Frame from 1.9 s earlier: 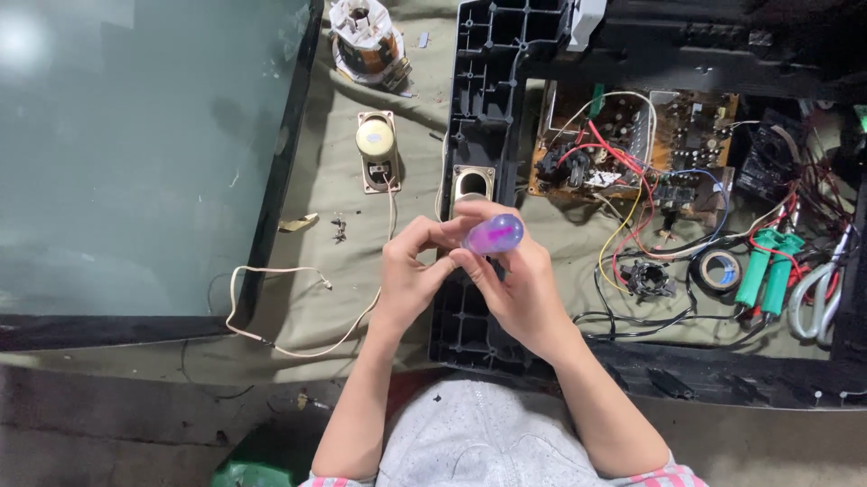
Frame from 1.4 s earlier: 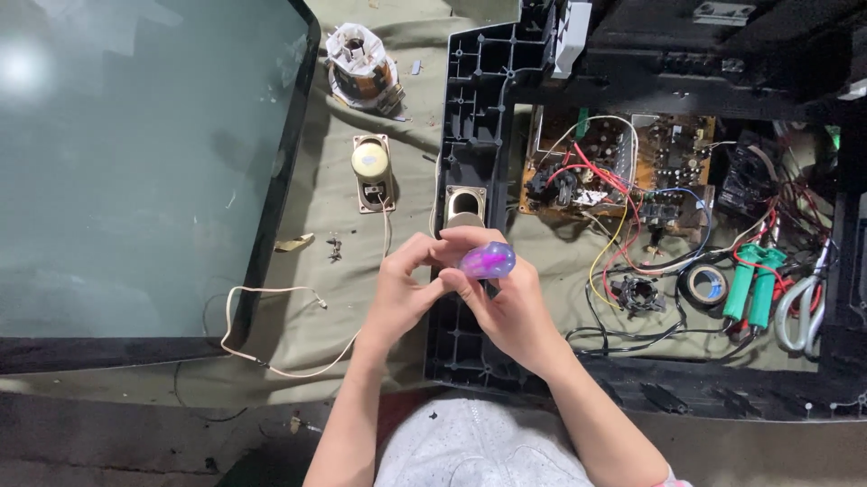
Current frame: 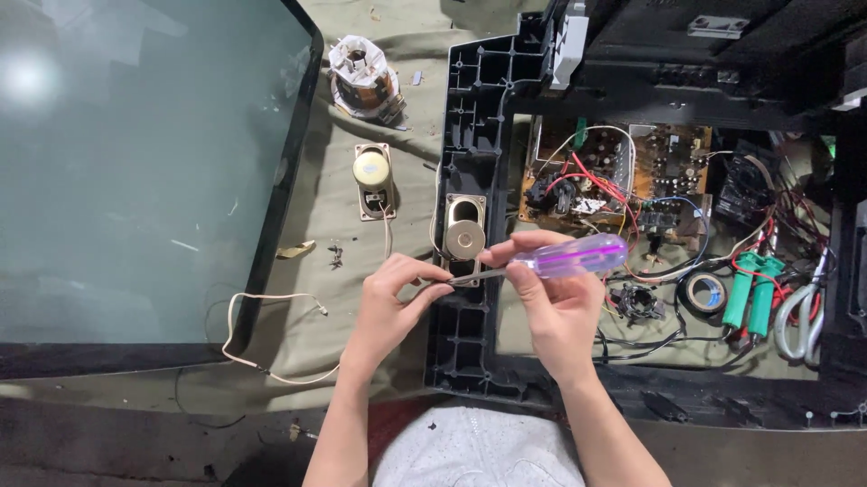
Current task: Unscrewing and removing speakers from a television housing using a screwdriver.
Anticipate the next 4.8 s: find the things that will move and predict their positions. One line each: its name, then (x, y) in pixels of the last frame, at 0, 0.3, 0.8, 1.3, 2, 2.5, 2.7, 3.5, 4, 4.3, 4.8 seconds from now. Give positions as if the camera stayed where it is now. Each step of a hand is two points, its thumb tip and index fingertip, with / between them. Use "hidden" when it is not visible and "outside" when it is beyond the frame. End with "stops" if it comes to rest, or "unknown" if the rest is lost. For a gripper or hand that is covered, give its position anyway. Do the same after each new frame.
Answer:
screwdriver with clear purple handle: (558, 261) (607, 258) (604, 263) (611, 232) (513, 168) (514, 166) (514, 168) (512, 164) (467, 165) (460, 148) (452, 144)
left hand: (451, 284)/(451, 278) (391, 267)/(393, 265) (327, 254)/(333, 245) (397, 244)/(404, 229) (426, 174)/(436, 162) (424, 177)/(431, 164) (423, 177)/(429, 165) (421, 186)/(434, 169) (437, 194)/(451, 182) (433, 194)/(451, 200) (438, 190)/(436, 202)
right hand: (509, 264)/(513, 242) (563, 251)/(566, 233) (570, 251)/(571, 237) (557, 257)/(567, 201) (464, 182)/(475, 153) (471, 173)/(478, 148) (469, 175)/(475, 148) (470, 179)/(480, 148) (436, 174)/(450, 164) (440, 163)/(446, 156) (438, 162)/(435, 136)

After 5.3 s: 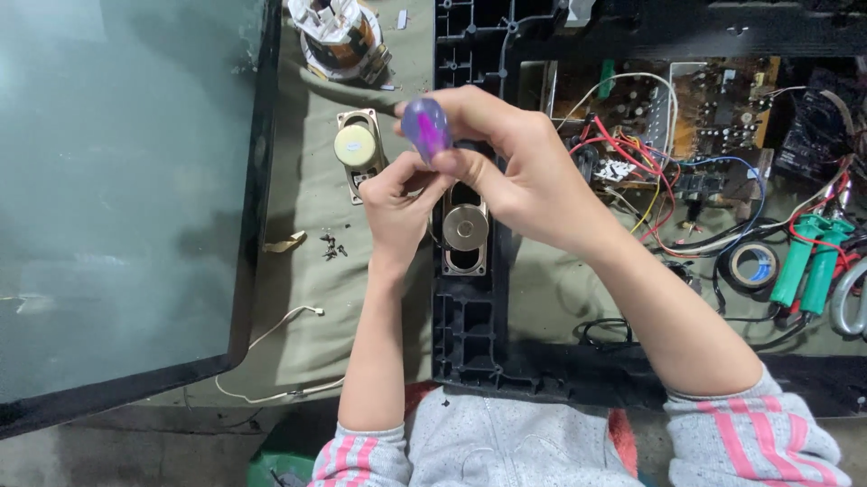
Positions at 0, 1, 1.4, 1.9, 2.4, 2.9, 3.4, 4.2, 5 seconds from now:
screwdriver with clear purple handle: (427, 133) (450, 134) (456, 159) (475, 153) (442, 144) (433, 123) (454, 132) (493, 151) (459, 138)
left hand: (452, 168)/(442, 176) (436, 181)/(461, 157) (443, 179)/(457, 166) (448, 172)/(449, 179) (444, 173)/(436, 178) (447, 170)/(448, 178) (453, 173)/(448, 188) (466, 170)/(461, 173) (450, 172)/(454, 147)
right hand: (436, 150)/(413, 119) (415, 179)/(431, 86) (461, 169)/(406, 117) (446, 164)/(436, 116) (433, 180)/(420, 126) (426, 163)/(421, 135) (423, 176)/(421, 147) (441, 171)/(439, 147) (449, 182)/(425, 136)

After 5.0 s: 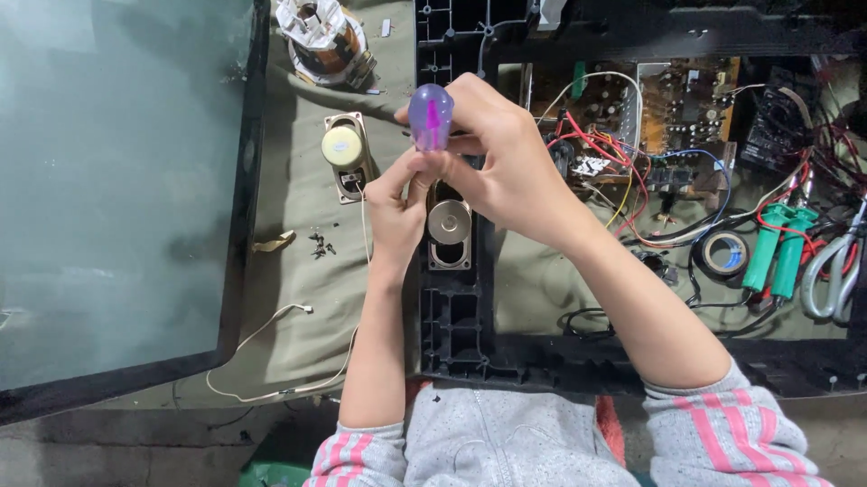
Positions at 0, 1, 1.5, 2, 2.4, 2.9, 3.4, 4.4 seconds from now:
screwdriver with clear purple handle: (431, 120) (414, 118) (405, 137) (453, 137) (436, 148) (421, 117) (436, 113) (437, 132)
left hand: (431, 165)/(434, 141) (432, 162)/(428, 173) (426, 166)/(425, 152) (437, 166)/(429, 165) (433, 171)/(429, 164) (431, 164)/(435, 153) (433, 164)/(443, 161) (442, 161)/(427, 167)
right hand: (421, 157)/(401, 122) (409, 155)/(422, 109) (392, 166)/(405, 132) (389, 159)/(401, 121) (391, 176)/(406, 136) (408, 143)/(408, 132) (405, 158)/(400, 75) (418, 159)/(419, 154)

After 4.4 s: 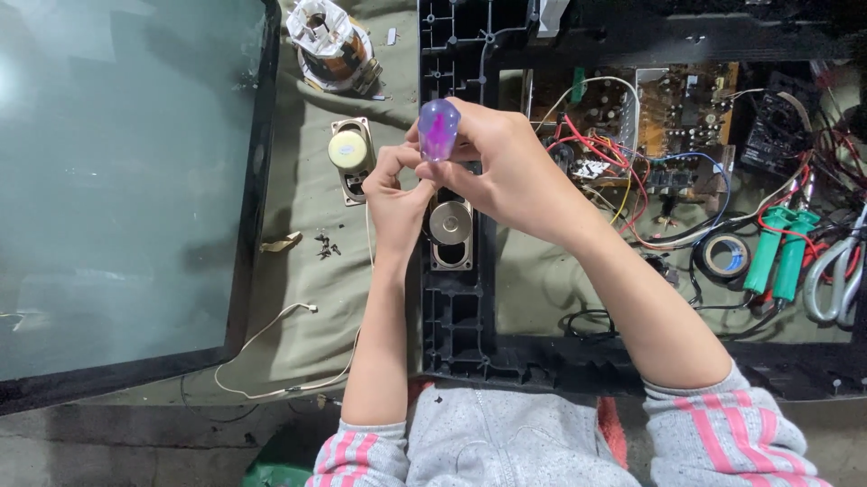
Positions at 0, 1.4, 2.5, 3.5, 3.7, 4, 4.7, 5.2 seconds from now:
screwdriver with clear purple handle: (438, 133) (419, 130) (422, 127) (433, 112) (440, 105) (445, 112) (449, 136) (461, 130)
left hand: (444, 163)/(429, 169) (438, 167)/(440, 162) (441, 164)/(426, 171) (439, 163)/(438, 153) (442, 165)/(438, 153) (443, 166)/(439, 151) (448, 165)/(438, 163) (450, 168)/(441, 155)
right hand: (419, 158)/(420, 153) (411, 160)/(422, 155) (405, 158)/(412, 151) (420, 133)/(427, 82) (421, 133)/(432, 40) (446, 126)/(429, 40) (422, 143)/(411, 102) (456, 125)/(428, 98)

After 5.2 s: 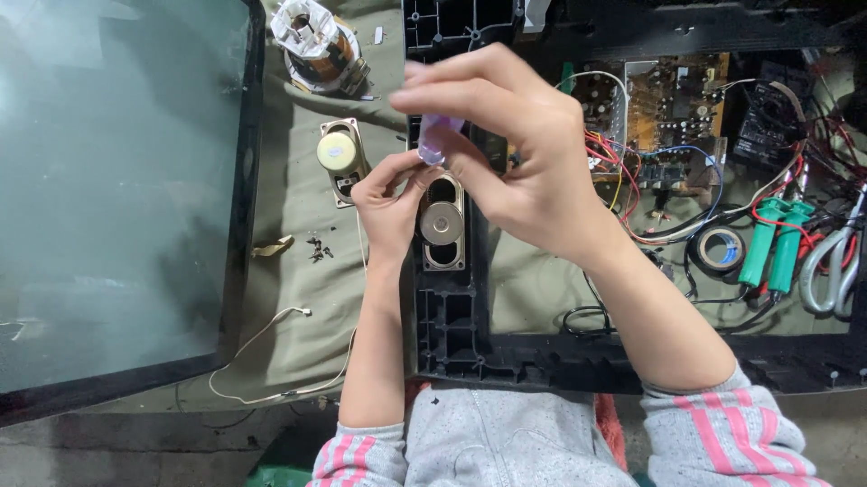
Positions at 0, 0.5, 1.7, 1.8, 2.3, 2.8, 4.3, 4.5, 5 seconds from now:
screwdriver with clear purple handle: (436, 133) (443, 136) (435, 132) (435, 136) (451, 123) (446, 122) (461, 105) (463, 103) (455, 109)
left hand: (437, 168)/(428, 155) (440, 171)/(428, 157) (438, 171)/(426, 157) (440, 169)/(425, 156) (438, 169)/(424, 160) (377, 168)/(398, 156) (347, 220)/(345, 197) (362, 218)/(371, 197) (461, 165)/(459, 137)
right hand: (431, 127)/(400, 101) (437, 139)/(416, 99) (404, 135)/(415, 104) (428, 127)/(406, 118) (402, 134)/(454, 90) (426, 140)/(446, 62) (441, 86)/(457, 46) (442, 89)/(457, 48) (431, 119)/(435, 74)

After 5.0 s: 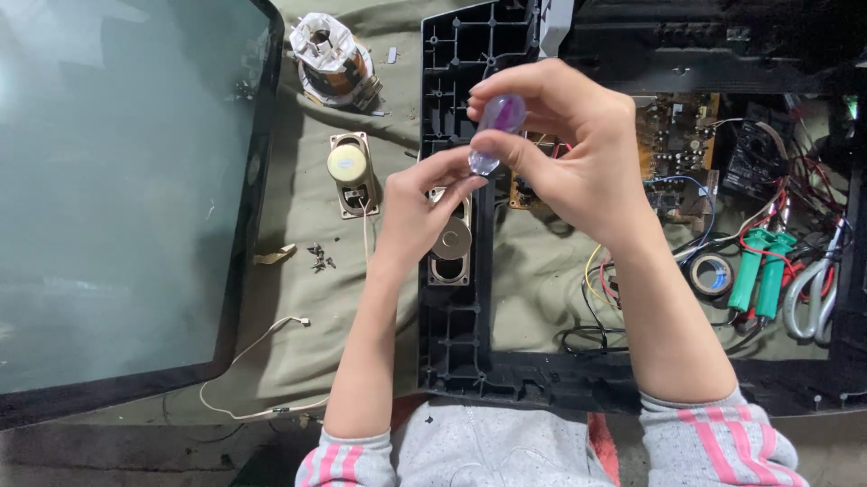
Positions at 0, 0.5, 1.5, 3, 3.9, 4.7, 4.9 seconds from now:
screwdriver with clear purple handle: (497, 127) (496, 140) (484, 161) (502, 158) (514, 165) (512, 176) (512, 179)
left hand: (480, 181)/(480, 155) (468, 179)/(477, 167) (459, 179)/(469, 174) (480, 173)/(497, 160) (476, 182)/(469, 183) (457, 185)/(456, 203) (465, 188)/(475, 180)
right hand: (474, 135)/(480, 94) (471, 156)/(470, 113) (463, 180)/(458, 147) (495, 180)/(483, 141) (484, 173)/(482, 145) (494, 180)/(477, 170) (488, 181)/(476, 164)

